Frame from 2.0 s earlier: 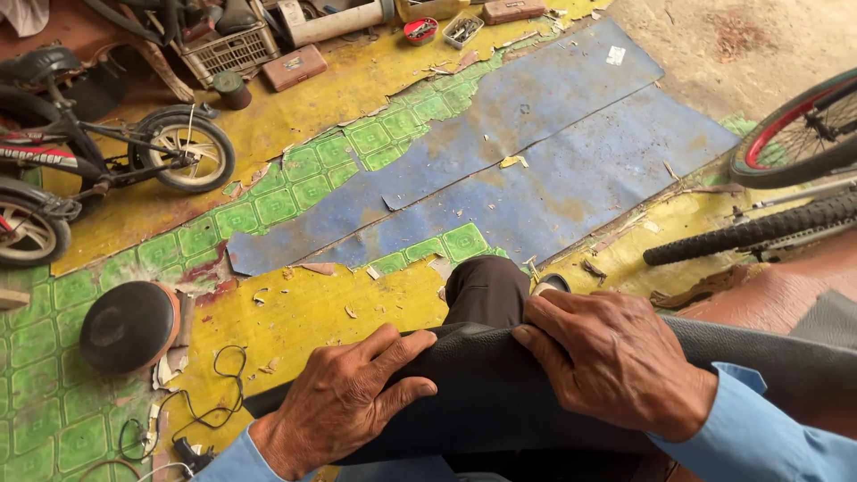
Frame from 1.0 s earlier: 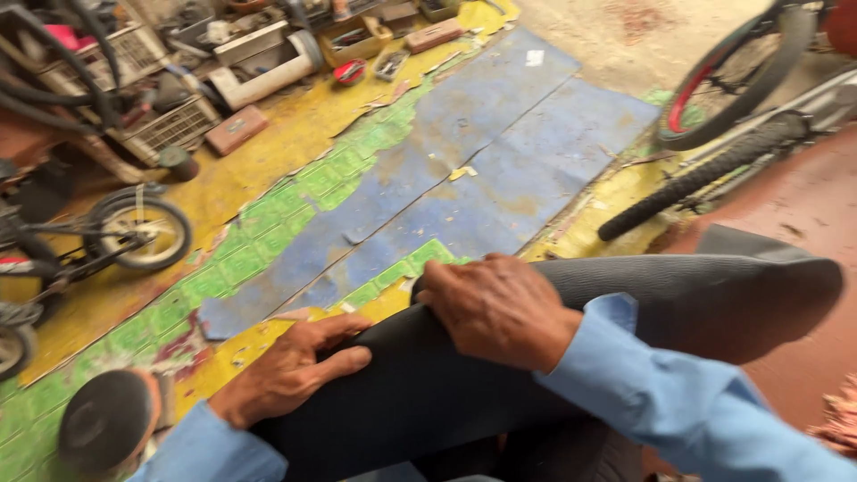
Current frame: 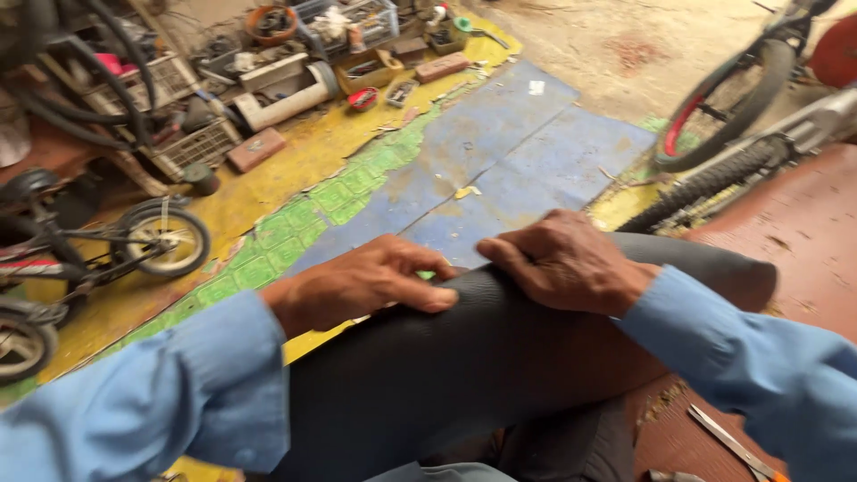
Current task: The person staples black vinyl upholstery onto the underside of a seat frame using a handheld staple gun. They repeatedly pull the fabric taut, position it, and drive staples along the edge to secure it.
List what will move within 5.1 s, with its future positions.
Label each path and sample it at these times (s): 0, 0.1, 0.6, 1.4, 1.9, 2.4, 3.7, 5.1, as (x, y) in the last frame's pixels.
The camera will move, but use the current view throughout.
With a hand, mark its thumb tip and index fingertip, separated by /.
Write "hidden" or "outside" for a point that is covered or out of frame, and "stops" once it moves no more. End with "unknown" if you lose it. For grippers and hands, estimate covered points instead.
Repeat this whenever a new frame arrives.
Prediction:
motorcycle seat with black vinyl cover: (489, 355) (490, 349) (508, 326) (490, 374) (490, 370) (492, 360) (501, 345) (494, 358)
left hand: (455, 301)/(460, 306) (475, 302)/(483, 302) (465, 454)/(469, 435) outside outside outside outside (459, 466)/(475, 449)
right hand: (488, 250)/(489, 258) (511, 249)/(504, 254) (495, 433)/(537, 413) (526, 445)/(520, 428) (518, 447)/(514, 431) (515, 469)/(509, 443) (450, 477)/(433, 453) (531, 453)/(527, 440)

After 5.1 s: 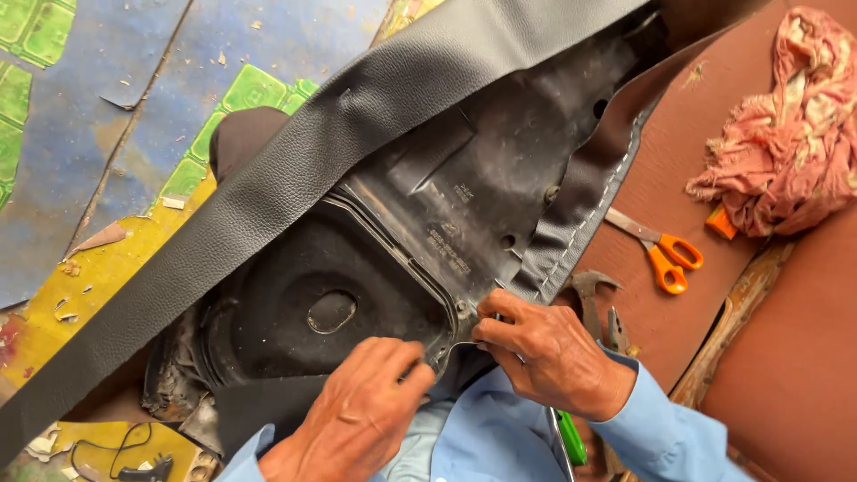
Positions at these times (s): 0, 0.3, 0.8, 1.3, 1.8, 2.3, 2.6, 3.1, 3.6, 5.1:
motorcycle seat with black vinyl cover: (408, 241) (400, 229) (406, 227) (405, 237) (391, 244) (363, 284) (384, 265) (401, 265) (402, 256) (413, 238)
left hand: (412, 400)/(424, 377) (415, 400)/(422, 384) (426, 377)/(428, 357) (427, 389)/(428, 359) (414, 469)/(419, 435) outside/(392, 462) (393, 443)/(396, 419) (405, 427)/(406, 399) (405, 420)/(403, 393) (455, 389)/(454, 365)
right hand: (489, 347)/(482, 338) (499, 363)/(507, 357) (463, 374)/(460, 365) (473, 375)/(452, 359) (444, 395)/(426, 394) (420, 433)/(409, 437) (429, 407)/(409, 406) (434, 401)/(424, 398) (463, 389)/(442, 384) (576, 374)/(579, 362)

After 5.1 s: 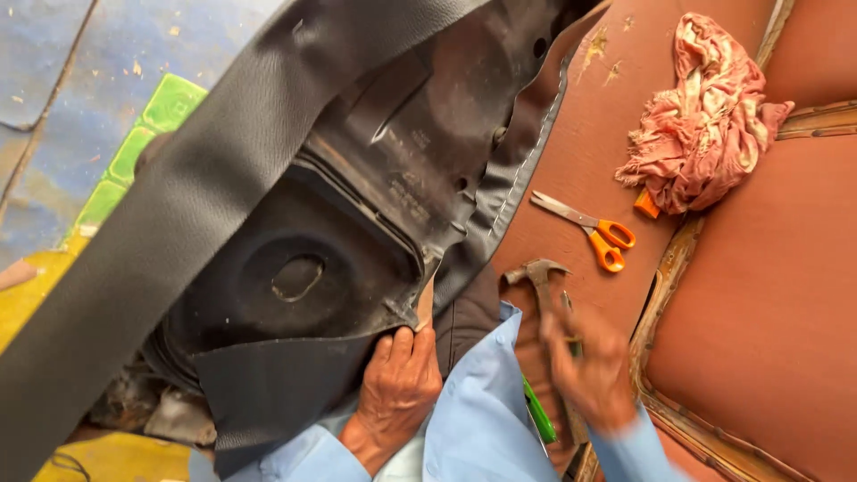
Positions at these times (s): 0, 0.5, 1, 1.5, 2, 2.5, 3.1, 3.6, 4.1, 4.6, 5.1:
motorcycle seat with black vinyl cover: (368, 201) (375, 204) (379, 206) (391, 210) (413, 215) (399, 168) (402, 165) (367, 186) (366, 195) (394, 189) (371, 178)
green and chrome staple gun: (538, 412) (553, 394) (490, 348) (475, 329) (469, 318) (466, 310) (467, 311) (543, 357) (541, 400) stops
left hand: (425, 352)/(422, 327) (430, 357)/(428, 338) (440, 358)/(436, 345) (455, 369)/(447, 350) (454, 371)/(443, 369) (460, 297)/(422, 245) (457, 298)/(429, 261) (442, 340)/(419, 276) (438, 345)/(419, 293) (459, 310)/(507, 267) (442, 287)/(455, 276)
right hand: (542, 322)/(543, 312) (545, 410)/(557, 393) (487, 375)/(499, 353) (471, 360)/(482, 330) (466, 343)/(478, 332) (468, 335)/(479, 323) (461, 331)/(475, 325) (533, 379)/(554, 362) (558, 322)/(558, 301) (530, 275)/(536, 259) (504, 282)/(510, 266)

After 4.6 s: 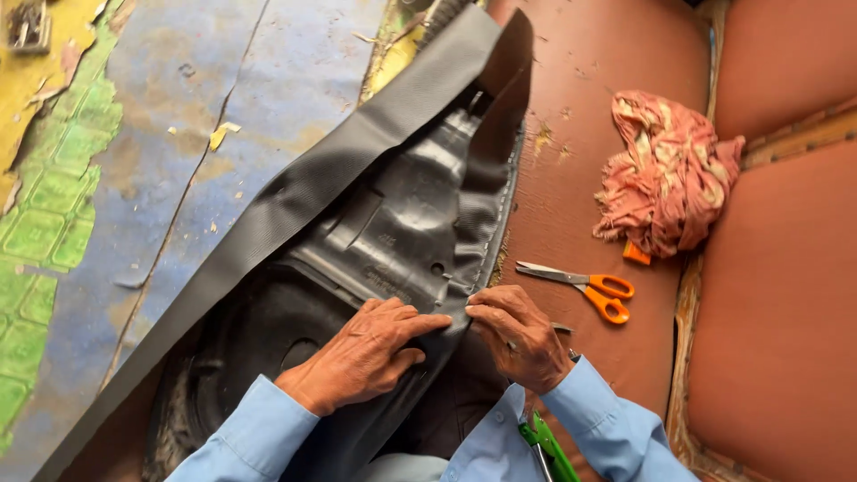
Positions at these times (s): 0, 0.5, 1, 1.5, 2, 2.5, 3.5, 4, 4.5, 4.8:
green and chrome staple gun: (548, 449) (548, 449) (548, 449) hidden hidden hidden hidden (534, 422) (549, 438) (517, 391)
left hand: (419, 359)/(450, 318) (418, 346)/(429, 336) (418, 335)/(426, 329) (425, 335)/(424, 330) (431, 334)/(424, 327) (436, 335)/(423, 324) (433, 338)/(421, 321) (436, 340)/(419, 320) (446, 333)/(427, 317) (449, 332)/(432, 319)
right hand: (477, 323)/(471, 308) (465, 334)/(462, 319) (468, 340)/(468, 345) (461, 328)/(469, 331) (441, 338)/(446, 334) (457, 336)/(474, 319) (444, 342)/(447, 337) (523, 415)/(540, 401) (536, 446)/(547, 432) (503, 409)/(513, 398)

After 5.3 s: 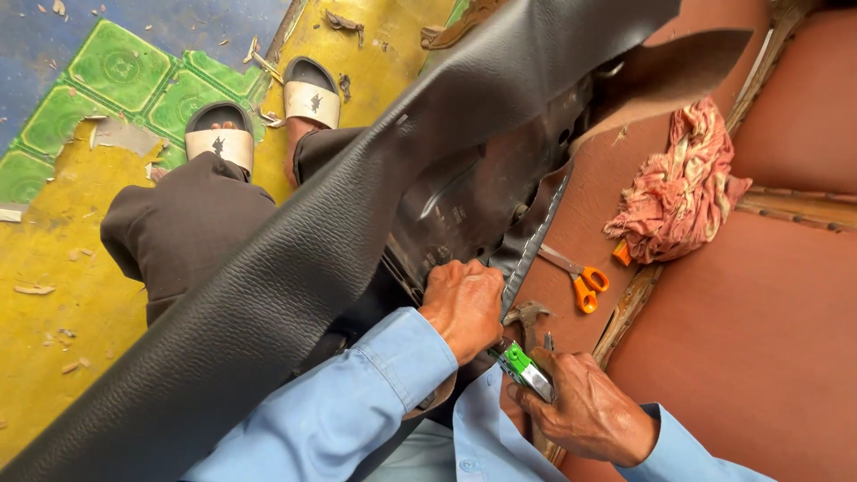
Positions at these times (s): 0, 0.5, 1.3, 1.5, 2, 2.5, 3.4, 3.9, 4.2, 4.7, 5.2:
motorcycle seat with black vinyl cover: (402, 248) (402, 253) (392, 242) (395, 232) (383, 227) (399, 222) (388, 220) (389, 224) (395, 229) (403, 225) (414, 226)
green and chrome staple gun: (520, 364) (515, 359) (506, 354) (510, 360) (546, 377) (535, 375) (556, 358) (539, 337) (532, 319) (526, 314) (523, 312)
left hand: (495, 319)/(485, 299) (493, 319)/(494, 305) (502, 314)/(492, 295) (499, 341)/(485, 305) (476, 309)/(470, 280) (490, 288)/(494, 256) (493, 287)/(486, 260) (480, 292)/(472, 269) (477, 300)/(469, 272) (478, 296)/(475, 254) (481, 298)/(478, 253)
right hand: (519, 389)/(531, 382) (509, 380)/(530, 387) (497, 373)/(490, 342) (502, 377)/(501, 366) (539, 403)/(544, 401) (523, 388)/(534, 397) (545, 374)/(541, 361) (542, 359)/(544, 341) (546, 342)/(543, 327) (541, 334)/(530, 310) (537, 333)/(529, 320)

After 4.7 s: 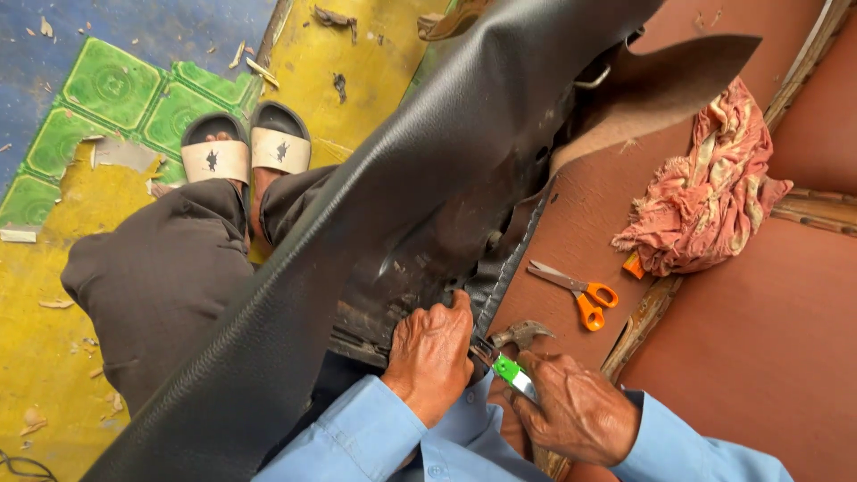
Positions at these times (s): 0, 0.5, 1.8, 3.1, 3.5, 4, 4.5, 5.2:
motorcycle seat with black vinyl cover: (375, 274) (388, 273) (379, 274) (370, 296) (379, 293) (377, 296) (386, 296) (361, 308)
green and chrome staple gun: (506, 370) (504, 366) (511, 361) (505, 375) (514, 378) (512, 380) (507, 376) (538, 414)
left hand: (454, 351)/(454, 303) (459, 352)/(457, 301) (506, 348)/(468, 351) (503, 317)/(476, 313) (501, 365)/(475, 356) (501, 375)/(483, 370) (477, 363)/(470, 371) (494, 379)/(451, 368)
right hand: (520, 397)/(512, 363) (515, 396)/(512, 373) (508, 383)/(517, 365) (499, 402)/(519, 384) (502, 399)/(510, 371) (498, 402)/(519, 392) (508, 401)/(517, 387) (530, 441)/(519, 423)

